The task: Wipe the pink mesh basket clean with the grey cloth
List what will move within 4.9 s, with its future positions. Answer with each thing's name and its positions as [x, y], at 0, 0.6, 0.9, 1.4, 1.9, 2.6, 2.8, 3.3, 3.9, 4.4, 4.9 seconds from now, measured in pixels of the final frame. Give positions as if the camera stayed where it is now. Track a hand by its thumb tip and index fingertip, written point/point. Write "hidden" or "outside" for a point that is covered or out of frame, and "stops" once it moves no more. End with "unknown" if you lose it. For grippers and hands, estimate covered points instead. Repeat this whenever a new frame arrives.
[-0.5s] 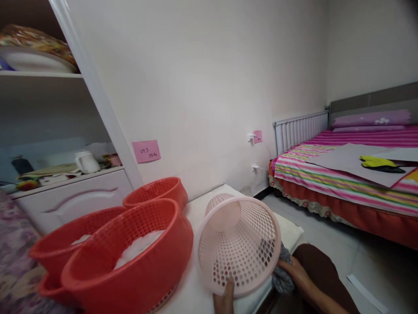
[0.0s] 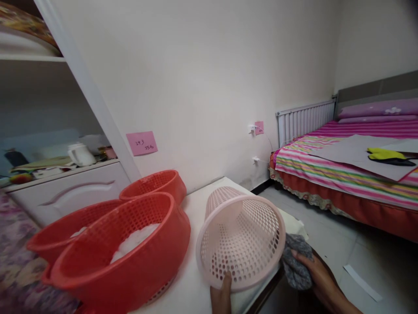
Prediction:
grey cloth: [297, 263] [278, 219] [283, 256] [297, 239] [280, 260] [269, 273] [286, 245] [279, 257] [270, 272] [283, 239] [283, 249]
right hand: [294, 251]/[289, 246] [286, 226]/[276, 210] [286, 264]/[281, 252] [298, 250]/[293, 237] [284, 273]/[277, 260] [274, 285]/[267, 272] [287, 256]/[282, 244] unknown

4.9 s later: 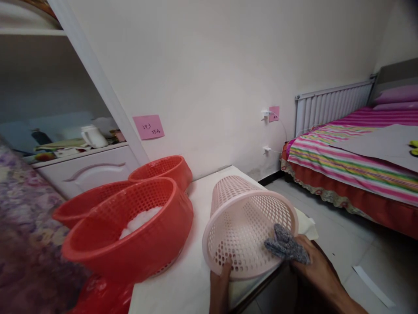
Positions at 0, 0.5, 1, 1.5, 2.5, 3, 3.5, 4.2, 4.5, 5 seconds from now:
grey cloth: [286, 245] [271, 266] [284, 243] [290, 240] [278, 258] [291, 240] [290, 247] [284, 252] [285, 250] [291, 242]
right hand: [291, 259]/[286, 249] [276, 276]/[271, 257] [285, 254]/[283, 241] [295, 252]/[290, 243] [280, 266]/[277, 251] [294, 252]/[289, 238] [289, 257]/[286, 242] [286, 264]/[282, 253] [285, 260]/[284, 246] [289, 254]/[287, 239]

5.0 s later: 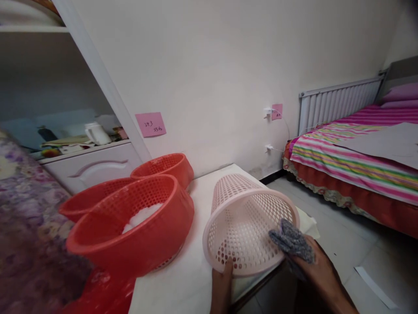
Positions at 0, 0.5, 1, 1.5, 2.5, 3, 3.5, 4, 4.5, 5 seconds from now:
grey cloth: [291, 242] [273, 263] [281, 252] [294, 238] [281, 255] [293, 238] [276, 260] [273, 264] [290, 239] [282, 254]
right hand: [289, 253]/[288, 239] [276, 272]/[273, 255] [280, 262]/[279, 250] [292, 247]/[292, 233] [281, 264]/[280, 250] [292, 248]/[293, 233] [277, 270]/[274, 255] [276, 270]/[274, 255] [290, 248]/[291, 234] [283, 264]/[280, 249]

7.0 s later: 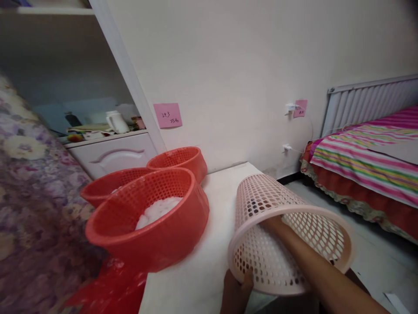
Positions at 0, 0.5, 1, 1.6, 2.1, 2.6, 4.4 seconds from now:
pink mesh basket: [282, 234] [283, 235] [277, 235] [276, 236] [276, 238] [276, 238] [292, 243]
grey cloth: [279, 284] [270, 291] [260, 252] [252, 224] [271, 285] [277, 218] hidden
left hand: [254, 267]/[248, 257] [250, 267]/[251, 260] [240, 263]/[242, 259] [240, 264]/[241, 258] [240, 265]/[240, 259] [236, 265]/[234, 255] [247, 269]/[247, 278]
right hand: [257, 209]/[254, 206] [284, 305]/[270, 293] [262, 206]/[262, 197] [258, 230]/[252, 220] [283, 292]/[271, 283] [273, 216]/[275, 206] unknown

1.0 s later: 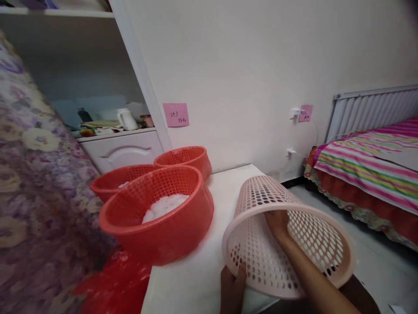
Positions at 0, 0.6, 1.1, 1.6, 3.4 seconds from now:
pink mesh basket: [281, 235] [280, 236] [281, 238] [281, 238] [296, 244]
grey cloth: [264, 252] [256, 224] [275, 284] [282, 218] hidden
left hand: [244, 261]/[245, 257] [244, 261]/[244, 256] [245, 262]/[243, 257] [240, 262]/[237, 253] [251, 267]/[250, 276]
right hand: [267, 206]/[266, 197] [261, 230]/[256, 220] [287, 291]/[275, 281] [278, 217]/[280, 206] unknown

